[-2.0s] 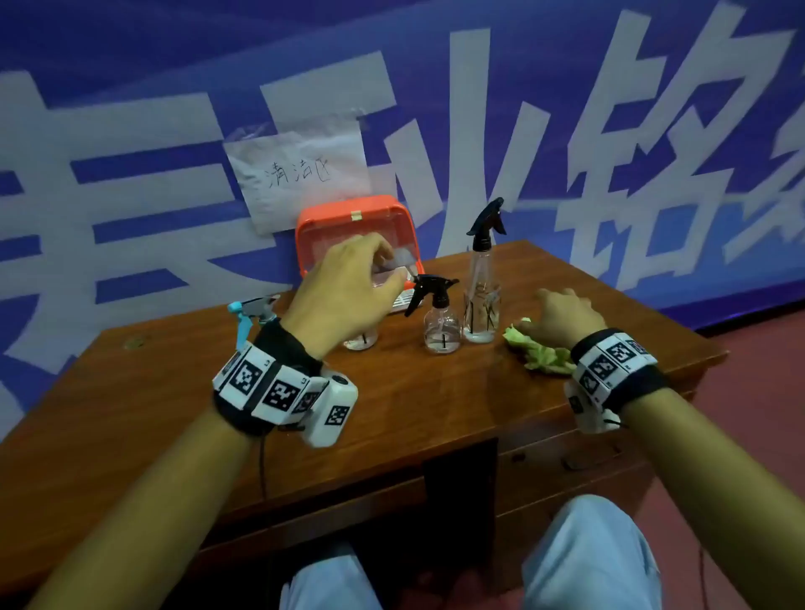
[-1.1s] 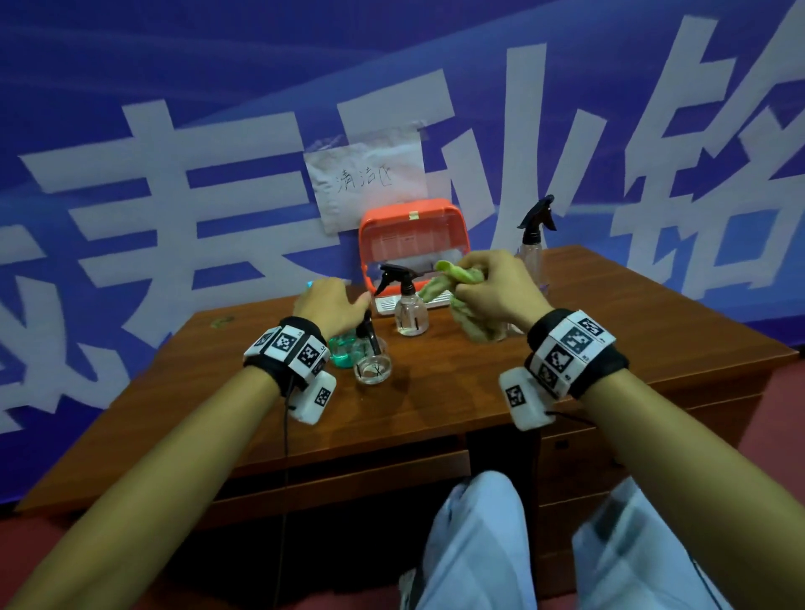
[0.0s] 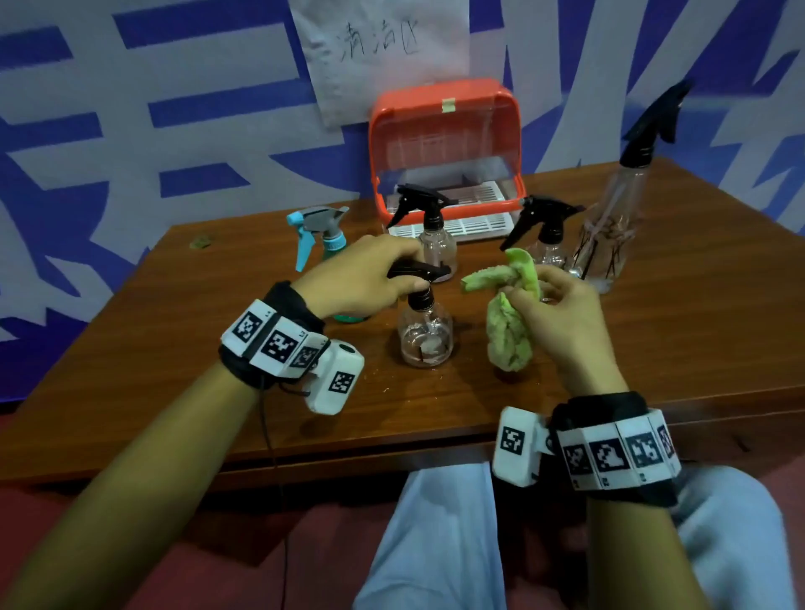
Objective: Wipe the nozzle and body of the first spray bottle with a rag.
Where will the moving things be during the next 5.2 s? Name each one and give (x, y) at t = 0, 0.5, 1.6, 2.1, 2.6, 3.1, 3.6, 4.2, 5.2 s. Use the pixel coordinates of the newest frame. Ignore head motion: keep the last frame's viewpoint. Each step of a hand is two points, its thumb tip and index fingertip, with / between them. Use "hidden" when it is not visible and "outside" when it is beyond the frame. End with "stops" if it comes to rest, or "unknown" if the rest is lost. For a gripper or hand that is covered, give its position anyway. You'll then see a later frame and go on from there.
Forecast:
light green rag: (508, 312) (462, 315) (523, 342) (490, 336) (497, 355) (486, 330) (477, 351) (479, 354) (466, 351)
small clear spray bottle with black trigger: (425, 321) (436, 317) (444, 327) (448, 341) (452, 342) (450, 347) (441, 339) (448, 339) (427, 345)
left hand: (426, 281)/(421, 280) (443, 281)/(431, 280) (457, 284)/(435, 281) (460, 308)/(469, 295) (459, 320)/(464, 304) (475, 251)/(419, 275) (460, 279)/(433, 310) (472, 298)/(449, 288) (419, 312)/(444, 308)
right hand: (507, 286)/(509, 274) (458, 291)/(449, 292) (532, 323)/(529, 305) (494, 312)/(488, 295) (493, 329)/(481, 318) (484, 310)/(476, 288) (478, 335)/(455, 313) (479, 332)/(454, 311) (466, 339)/(440, 336)

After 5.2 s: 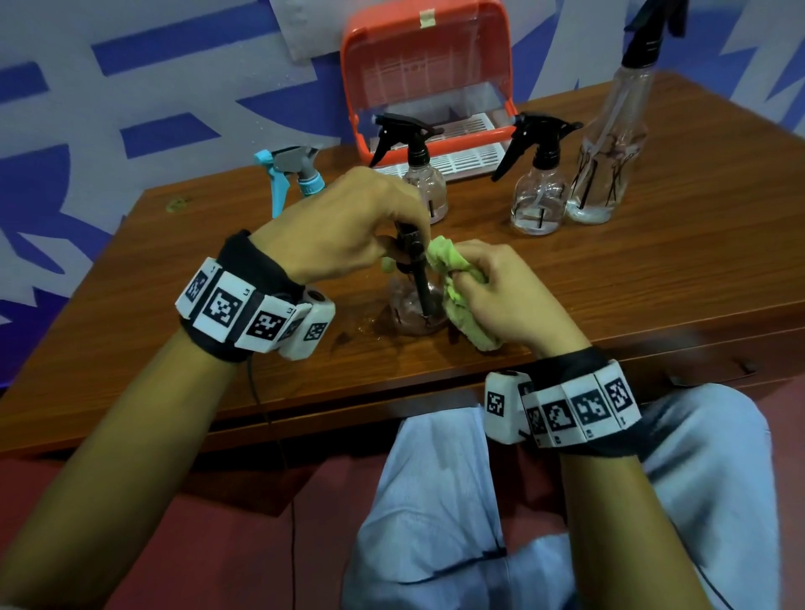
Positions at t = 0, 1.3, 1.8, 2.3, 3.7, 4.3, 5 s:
light green rag: (458, 289) (462, 300) (470, 305) (445, 301) (427, 281) (437, 314) (459, 225)
small clear spray bottle with black trigger: (416, 284) (416, 291) (425, 282) (416, 276) (383, 283) (376, 298) (360, 214)
left hand: (404, 249)/(431, 242) (423, 247)/(443, 222) (443, 244)/(435, 215) (439, 216)/(405, 210) (390, 235)/(402, 216) (389, 240)/(398, 214) (341, 150)/(340, 124)
right hand: (458, 277)/(430, 276) (474, 285)/(437, 261) (478, 288)/(445, 265) (453, 300)/(427, 278) (427, 257)/(399, 254) (429, 282)/(407, 281) (464, 213)/(440, 182)

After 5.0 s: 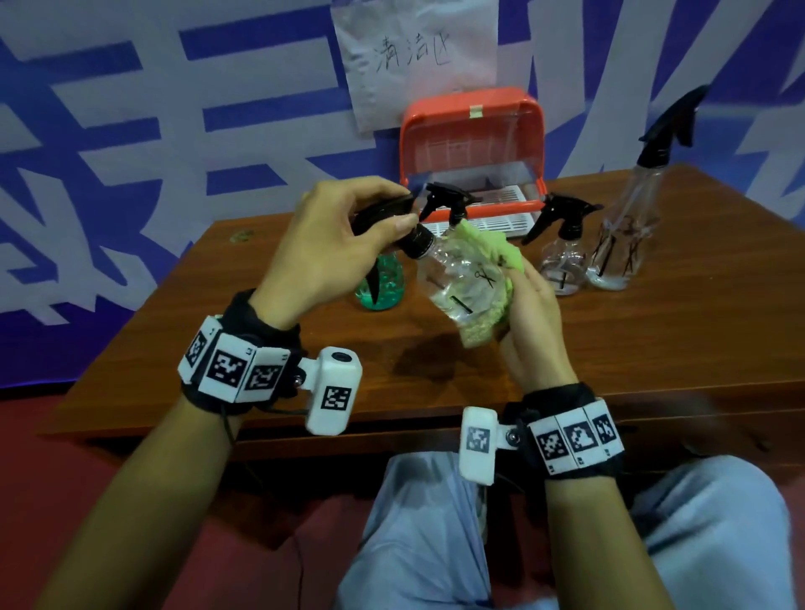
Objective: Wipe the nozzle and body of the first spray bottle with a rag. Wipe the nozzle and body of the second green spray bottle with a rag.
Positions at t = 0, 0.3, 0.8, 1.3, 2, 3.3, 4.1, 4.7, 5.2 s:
light green rag: (492, 279) (479, 314) (442, 312) (415, 335) (399, 350) (511, 267) (492, 321) (479, 313) (477, 321)
small clear spray bottle with black trigger: (445, 265) (449, 249) (309, 281) (277, 326) (306, 281) stops
green spray bottle with blue and grey trigger: (379, 278) (379, 278) (379, 278) (379, 278) (379, 278) (455, 303) (453, 311) (454, 313) (447, 311)
left hand: (409, 215)/(410, 195) (409, 206)/(407, 189) (310, 214)/(301, 197) (282, 276)/(272, 264) (310, 230)/(295, 215) (443, 252)/(434, 246) (452, 224)/(430, 260) (436, 273)/(459, 252) (459, 272)/(440, 253)
right hand: (498, 270)/(480, 244) (500, 283)/(474, 261) (455, 284)/(423, 282) (410, 340)/(408, 322) (411, 350)/(412, 328) (519, 258)/(531, 240) (485, 316)/(494, 296) (473, 298)/(467, 270) (474, 310)/(464, 286)

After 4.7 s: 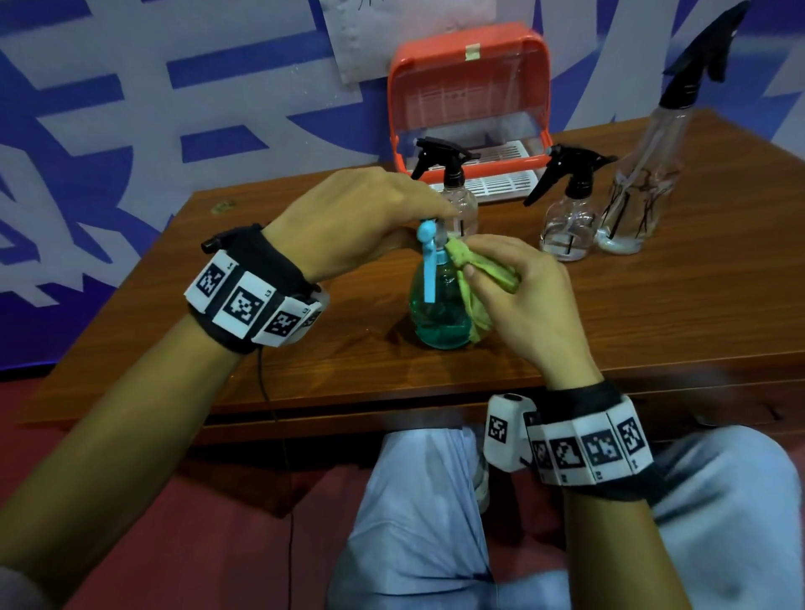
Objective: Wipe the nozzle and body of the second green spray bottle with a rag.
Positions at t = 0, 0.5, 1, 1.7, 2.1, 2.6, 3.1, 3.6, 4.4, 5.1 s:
light green rag: (477, 284) (475, 293) (457, 295) (443, 318) (475, 277) (461, 284) (453, 269) (449, 289) (445, 279) (447, 288)
green spray bottle with blue and grey trigger: (439, 291) (434, 287) (430, 285) (416, 290) (426, 289) (431, 287) (431, 278) (425, 275) (420, 279) (416, 271)
left hand: (426, 241)/(452, 215) (453, 239)/(431, 217) (469, 226)/(426, 221) (458, 196)/(401, 223) (389, 243)/(451, 184) (427, 236)/(413, 211) (456, 223)/(414, 220) (455, 197)/(405, 220) (404, 226)/(433, 202) (437, 219)/(402, 211)
right hand: (469, 268)/(462, 236) (471, 281)/(459, 254) (459, 290)/(447, 260) (450, 302)/(438, 283) (473, 253)/(469, 227) (458, 270)/(446, 246) (457, 273)/(451, 252) (450, 288)/(440, 261) (443, 277)/(439, 242) (448, 277)/(448, 251)

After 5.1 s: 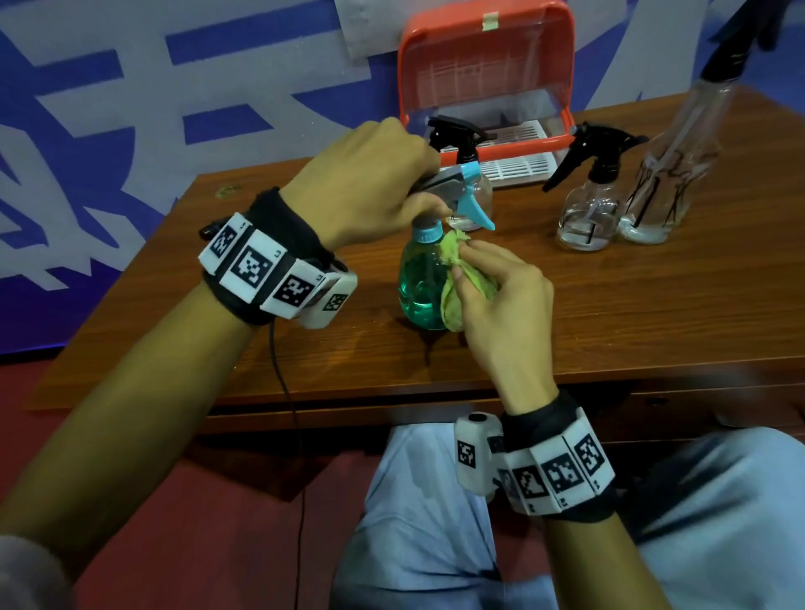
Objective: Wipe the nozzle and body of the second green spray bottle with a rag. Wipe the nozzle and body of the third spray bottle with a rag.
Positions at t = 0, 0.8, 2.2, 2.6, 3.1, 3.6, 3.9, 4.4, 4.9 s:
light green rag: (459, 279) (449, 276) (516, 269) (495, 301) (503, 284) (467, 314) (462, 319) (570, 236) (605, 225)
green spray bottle with blue and grey trigger: (426, 262) (405, 275) hidden hidden (363, 256) (342, 255) (348, 247) stops
small clear spray bottle with black trigger: (468, 170) (468, 170) (468, 170) (468, 170) (468, 170) (468, 170) (468, 170) (475, 183) (469, 197)
left hand: (450, 206)/(412, 196) (448, 196)/(406, 190) (382, 84)/(380, 141) (360, 64)/(357, 131) (362, 165)/(329, 208) (344, 182)/(308, 200) (368, 158)/(312, 131) (474, 161)/(464, 109) (466, 164)/(450, 150)
right hand: (460, 268)/(461, 240) (448, 275)/(446, 247) (520, 233)/(505, 220) (503, 262)/(477, 254) (511, 261)/(501, 246) (474, 301)/(462, 268) (463, 336)/(458, 297) (550, 236)/(574, 198) (587, 223)/(617, 187)

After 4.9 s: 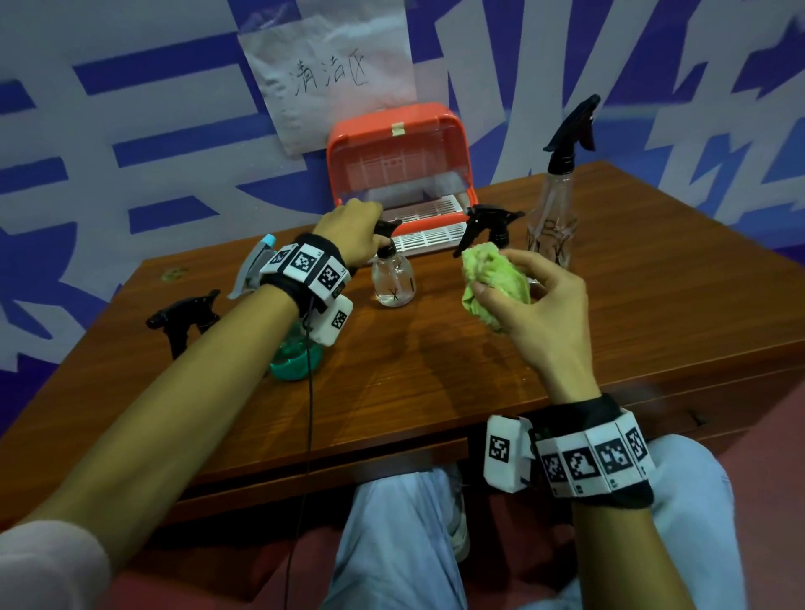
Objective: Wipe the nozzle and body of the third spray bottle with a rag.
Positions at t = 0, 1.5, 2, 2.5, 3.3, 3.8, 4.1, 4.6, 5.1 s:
light green rag: (493, 284) (441, 349) (442, 320) (440, 338) (421, 341) (443, 335) (448, 324) (444, 333) (427, 334)
small clear spray bottle with black trigger: (391, 268) (408, 340) (409, 339) (401, 338) (397, 336) (401, 338) stops
left hand: (388, 240)/(374, 229) (430, 279)/(407, 291) (376, 296)/(428, 279) (401, 300)/(399, 294) (417, 287)/(399, 286) (409, 259)/(380, 287) (372, 305)/(415, 269) (407, 302)/(392, 285) (425, 301)/(387, 303)
right hand: (479, 285)/(497, 255) (436, 354)/(435, 325) (435, 320)/(437, 292) (431, 338)/(424, 309) (419, 345)/(415, 316) (442, 328)/(443, 299) (444, 316)/(444, 293) (437, 333)/(427, 309) (422, 347)/(423, 321)

